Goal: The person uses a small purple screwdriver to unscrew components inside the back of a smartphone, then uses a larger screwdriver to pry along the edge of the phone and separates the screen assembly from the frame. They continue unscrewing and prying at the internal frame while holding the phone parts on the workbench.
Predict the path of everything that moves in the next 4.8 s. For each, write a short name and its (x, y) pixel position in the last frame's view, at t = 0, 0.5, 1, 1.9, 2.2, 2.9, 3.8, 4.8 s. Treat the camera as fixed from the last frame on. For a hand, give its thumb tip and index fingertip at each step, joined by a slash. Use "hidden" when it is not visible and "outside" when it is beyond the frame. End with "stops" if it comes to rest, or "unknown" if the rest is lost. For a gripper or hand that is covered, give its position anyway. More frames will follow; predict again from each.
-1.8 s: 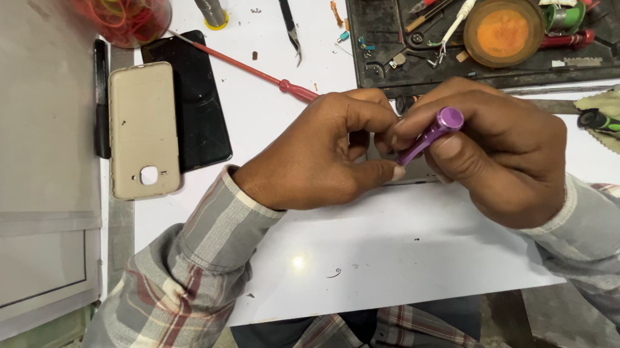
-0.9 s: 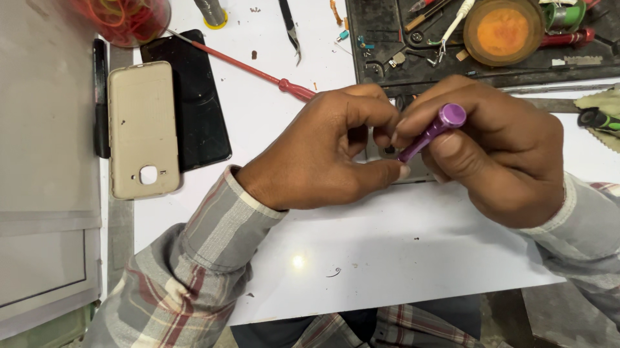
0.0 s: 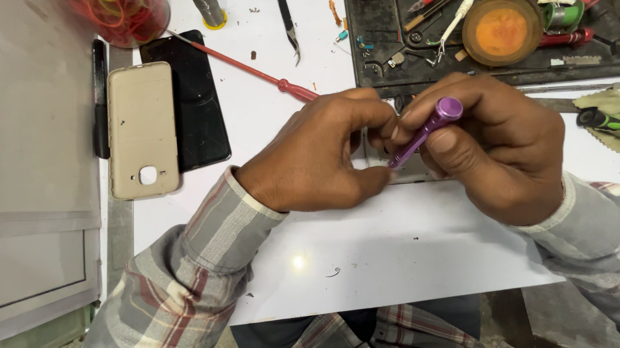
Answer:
small purple screwdriver: (420, 136) (459, 116) (488, 82) (474, 92) (442, 109) (427, 121) (425, 120) (431, 123)
Samsung smartphone with exposed silver back: (417, 162) (431, 150) (437, 149) (437, 149) (433, 149) (428, 149) (427, 153) (430, 158)
left hand: (388, 178)/(391, 149) (373, 177)/(376, 170) (385, 126)/(368, 119) (350, 102)/(360, 86) (369, 190)/(369, 123) (369, 186)/(367, 121) (415, 159)/(406, 123) (420, 159)/(399, 135)
right hand: (439, 137)/(417, 119) (497, 97)/(474, 80) (541, 52)/(511, 52) (507, 69)/(508, 55) (462, 100)/(469, 74) (437, 115)/(446, 89) (429, 121)/(424, 101) (425, 127)/(432, 100)

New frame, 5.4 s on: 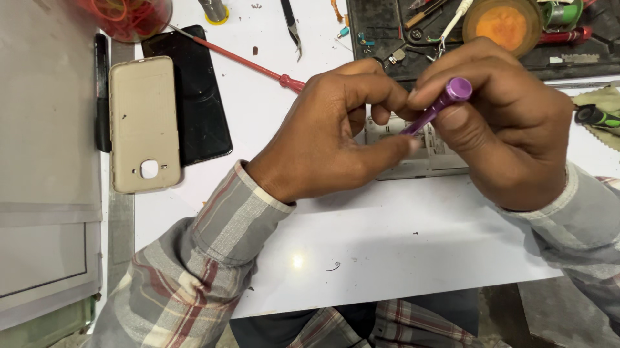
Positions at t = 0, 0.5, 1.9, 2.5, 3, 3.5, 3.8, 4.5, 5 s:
small purple screwdriver: (431, 113) (433, 111) (433, 113) (426, 114) (438, 110) (468, 87) (473, 83) (479, 78) (460, 93)
Samsung smartphone with exposed silver back: (430, 146) (430, 146) (432, 145) (433, 146) (432, 144) (437, 143) (439, 143) (439, 143) (440, 162)
left hand: (402, 153)/(400, 127) (407, 151)/(412, 124) (411, 149)/(414, 129) (406, 154)/(399, 132) (372, 159)/(379, 145) (379, 150)/(370, 146) (379, 104)/(369, 98) (368, 99)/(364, 86) (383, 196)/(373, 142)
right hand: (443, 114)/(426, 100) (451, 108)/(430, 94) (451, 115)/(427, 97) (440, 118)/(425, 91) (459, 102)/(443, 86) (496, 69)/(475, 64) (508, 66)/(480, 64) (515, 55)/(515, 43) (480, 78)/(501, 52)

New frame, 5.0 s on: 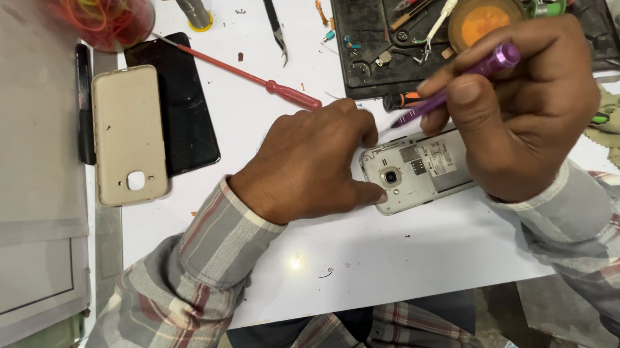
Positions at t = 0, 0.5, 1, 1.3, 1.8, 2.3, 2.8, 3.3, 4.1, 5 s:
small purple screwdriver: (446, 96) (418, 119) (413, 121) (406, 127) (410, 102) (412, 105) (420, 84) (402, 88) (395, 99) (405, 96)
Samsung smartphone with exposed silver back: (428, 165) (426, 164) (425, 164) (424, 164) (411, 153) (415, 163) stops
left hand: (375, 199)/(363, 145) (371, 201)/(358, 148) (373, 200)/(358, 150) (371, 200)/(359, 151) (381, 131)/(390, 92) (380, 130)/(390, 111) (399, 120)/(389, 106) (393, 124)/(389, 106) (397, 131)/(369, 115) (389, 132)/(387, 102)
right hand: (465, 80)/(485, 54) (427, 112)/(444, 82) (416, 116)/(431, 87) (414, 125)/(407, 105) (407, 108)/(395, 106) (414, 108)/(406, 94) (397, 99)/(420, 52) (412, 88)/(392, 80) (397, 115)/(388, 75) (411, 92)/(408, 73)

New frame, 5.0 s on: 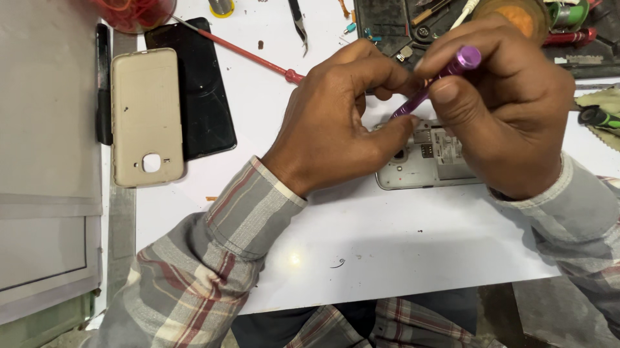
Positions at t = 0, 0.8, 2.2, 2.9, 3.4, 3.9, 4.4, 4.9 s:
small purple screwdriver: (428, 89) (433, 85) (427, 87) (468, 61) (474, 55) (473, 64) (474, 74) (470, 76)
left hand: (407, 126)/(407, 95) (411, 119)/(398, 98) (382, 128)/(390, 105) (371, 126)/(361, 126) (371, 126)/(355, 114) (369, 131)/(350, 118) (373, 59)/(358, 48) (371, 54)/(360, 47)
right hand: (436, 85)/(433, 66) (460, 82)/(438, 64) (441, 83)/(440, 65) (504, 42)/(489, 41) (513, 32)/(500, 31) (505, 35)/(498, 40) (498, 38)/(501, 44) (494, 41)/(492, 48)

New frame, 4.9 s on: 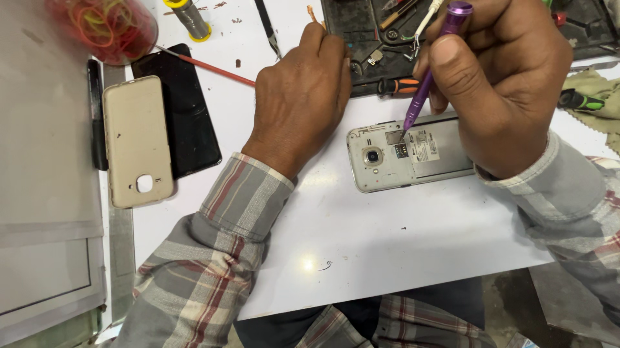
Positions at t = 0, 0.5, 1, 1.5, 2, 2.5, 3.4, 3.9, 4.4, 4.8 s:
small purple screwdriver: (429, 75) (448, 65) (504, 39) (525, 21) (458, 34) hidden hidden hidden (375, 166) (375, 166)
Samsung smartphone with exposed silver back: (413, 153) (413, 153) (419, 147) (408, 152) (369, 116) (328, 113) (366, 143) (368, 143) (374, 121) (375, 105)
left hand: (345, 61)/(334, 55) (357, 59)/(334, 57) (389, 194)/(355, 137) (367, 189)/(350, 126) (331, 98)/(338, 112) (299, 99)/(310, 110) (313, 123)/(324, 113) (308, 126)/(320, 117) (307, 116)/(309, 64) (315, 131)/(322, 76)
right hand: (444, 42)/(447, 47) (485, 23)/(481, 30) outside/(527, 26) outside (458, 49)/(467, 37) (412, 158)/(397, 131) (417, 159)/(401, 152) (423, 167)/(393, 167) (404, 183)/(386, 115) (386, 177)/(410, 83)

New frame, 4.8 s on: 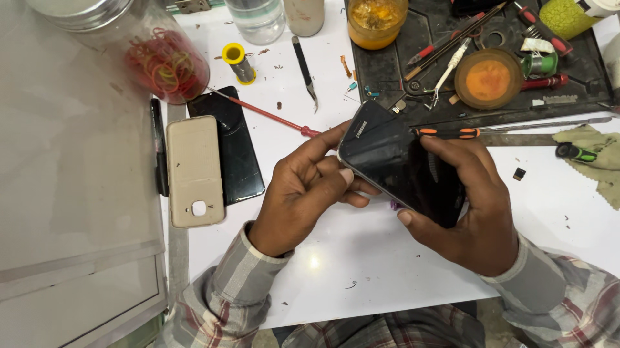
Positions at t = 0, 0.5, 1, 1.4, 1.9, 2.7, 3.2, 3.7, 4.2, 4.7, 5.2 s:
Samsung smartphone with exposed silver back: (402, 165) (398, 166) (397, 181) (392, 178) (400, 181) (401, 187) (401, 190) (398, 191) (386, 195) (389, 238) (371, 212)
left hand: (347, 174)/(353, 124) (340, 164)/(353, 126) (343, 171)/(360, 141) (348, 168)/(362, 142) (347, 169)/(357, 129) (348, 177)/(354, 134) (348, 170)/(353, 141) (344, 170)/(351, 139) (351, 170)/(349, 143) (346, 239)/(358, 218) (371, 215)/(375, 209)
right hand: (404, 213)/(430, 140) (423, 190)/(435, 139) (437, 175)/(413, 175) (433, 179)/(416, 173) (442, 163)/(410, 174) (437, 169)/(404, 169) (443, 167)/(403, 172) (435, 171)/(399, 172) (414, 188)/(393, 172) (413, 220)/(395, 209) (433, 162)/(417, 156)

